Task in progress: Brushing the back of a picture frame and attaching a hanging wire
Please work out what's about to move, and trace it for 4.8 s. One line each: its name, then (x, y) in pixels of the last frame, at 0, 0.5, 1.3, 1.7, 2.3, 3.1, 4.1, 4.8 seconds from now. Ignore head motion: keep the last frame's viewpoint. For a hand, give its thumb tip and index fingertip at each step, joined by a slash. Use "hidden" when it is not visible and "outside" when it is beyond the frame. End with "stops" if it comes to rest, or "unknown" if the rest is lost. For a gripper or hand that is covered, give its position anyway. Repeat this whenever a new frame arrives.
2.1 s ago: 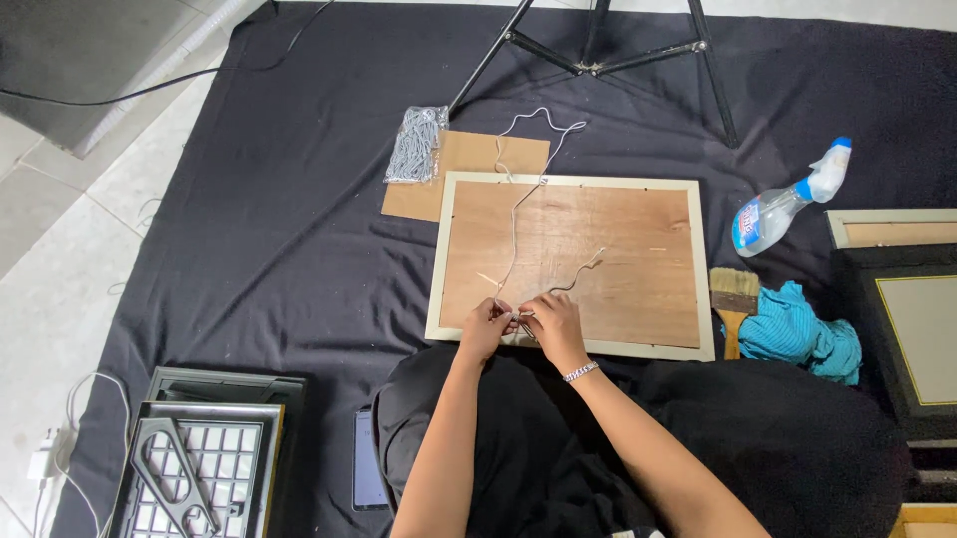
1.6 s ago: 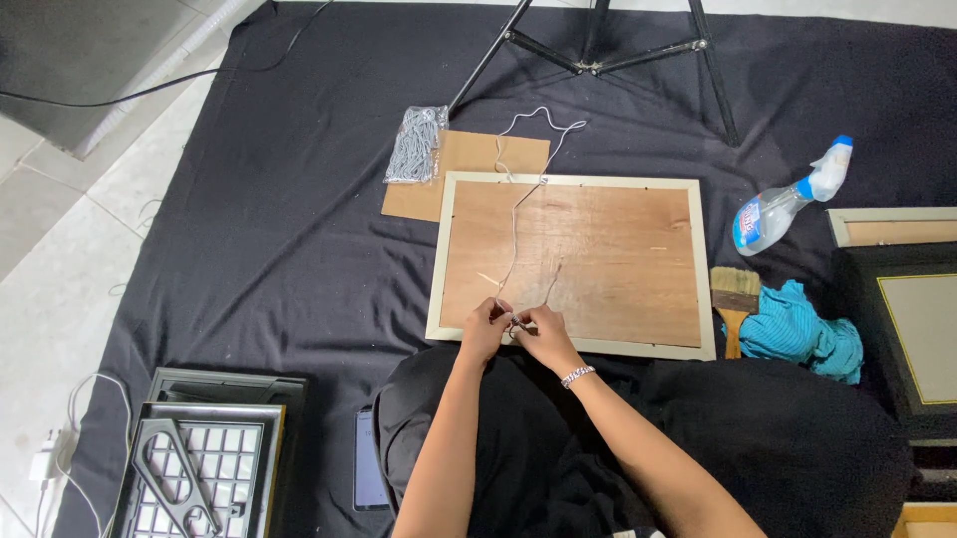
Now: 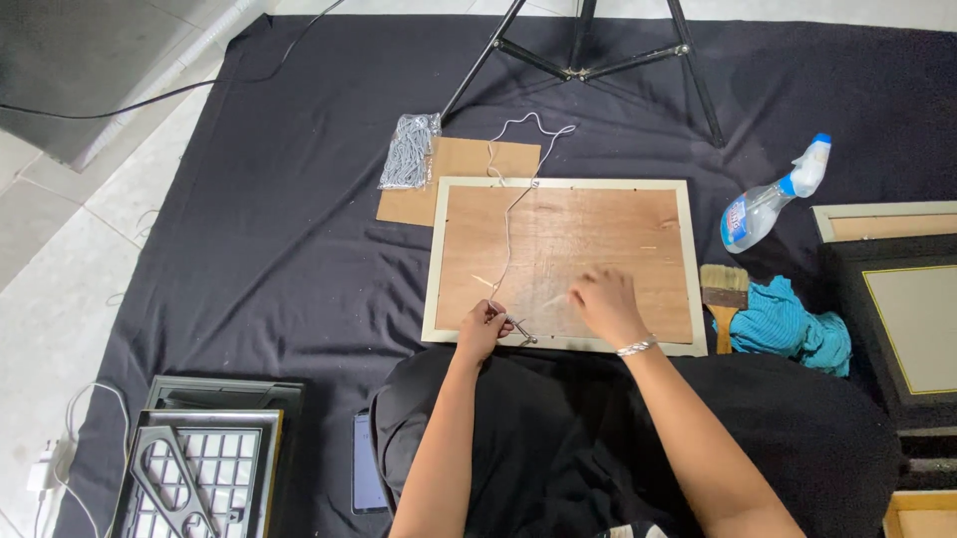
right hand: (573, 300)/(575, 298) (520, 320)/(519, 317) (511, 315)/(517, 313) (517, 320)/(514, 315) (508, 331)/(520, 322) (530, 350)/(540, 350) (520, 322)/(518, 319) (517, 319)/(522, 310)

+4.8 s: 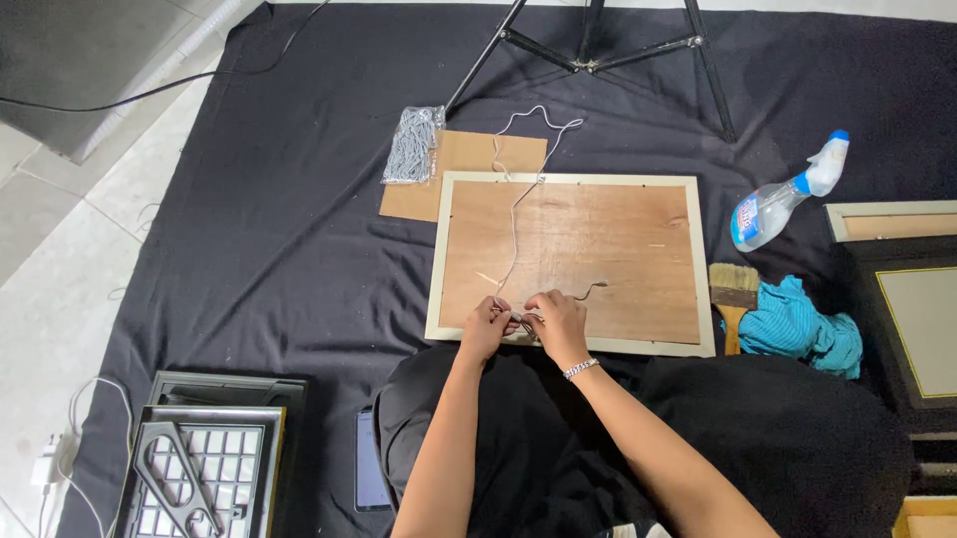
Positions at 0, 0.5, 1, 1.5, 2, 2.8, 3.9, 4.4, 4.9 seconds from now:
right hand: (523, 319)/(528, 310) (524, 321)/(521, 317) (520, 333)/(526, 324) (524, 334)/(530, 335) (551, 353)/(552, 356) (529, 321)/(527, 317) (512, 338)/(524, 323) (523, 334)/(529, 323) (528, 350)/(537, 350)

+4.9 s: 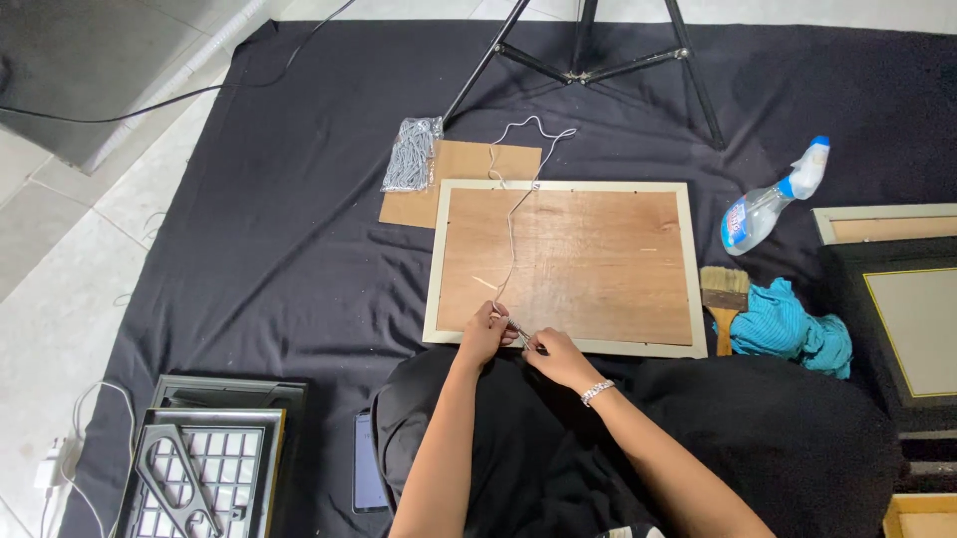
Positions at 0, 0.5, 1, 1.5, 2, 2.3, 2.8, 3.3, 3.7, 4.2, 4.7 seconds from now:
right hand: (524, 354)/(533, 355) (566, 336)/(566, 335) (563, 320)/(585, 287) (557, 321)/(559, 303) (529, 325)/(528, 316) (531, 320)/(530, 317) (529, 323)/(525, 319) (519, 342)/(528, 333) (526, 332)/(532, 333) (548, 330)/(549, 332) (530, 332)/(530, 327)

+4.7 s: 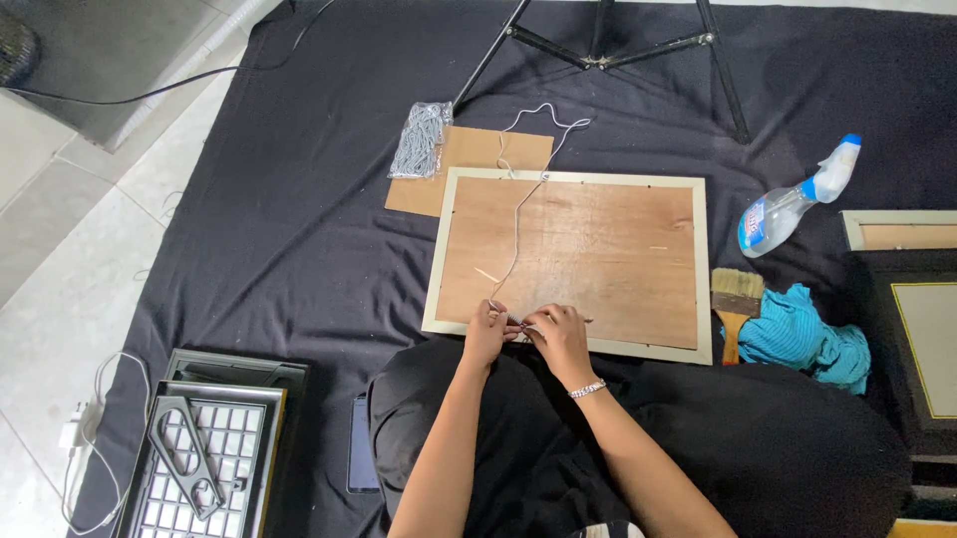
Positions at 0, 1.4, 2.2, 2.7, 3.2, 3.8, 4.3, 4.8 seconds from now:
right hand: (526, 328)/(526, 322) (508, 349)/(522, 334) (530, 333)/(534, 337) (529, 331)/(529, 321) (520, 336)/(523, 333) (526, 326)/(530, 325) (524, 325)/(527, 324) (519, 346)/(526, 332)

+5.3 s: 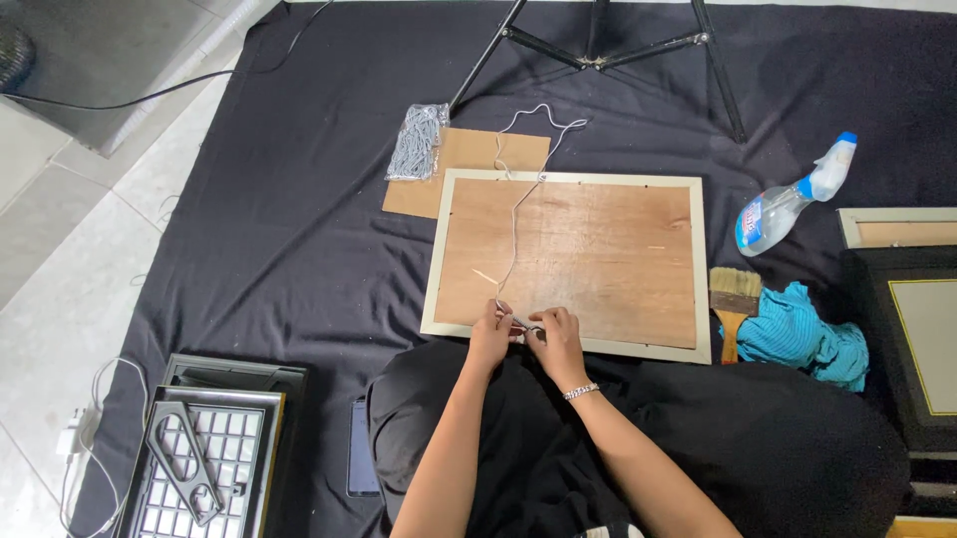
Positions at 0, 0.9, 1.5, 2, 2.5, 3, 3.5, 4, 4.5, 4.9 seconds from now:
right hand: (525, 335)/(530, 320) (543, 334)/(549, 338) (525, 334)/(527, 327) (525, 327)/(530, 324) (524, 327)/(530, 325) (525, 341)/(527, 332) (525, 337)/(531, 328) (526, 337)/(530, 335) (547, 338)/(549, 336) (528, 336)/(529, 326)

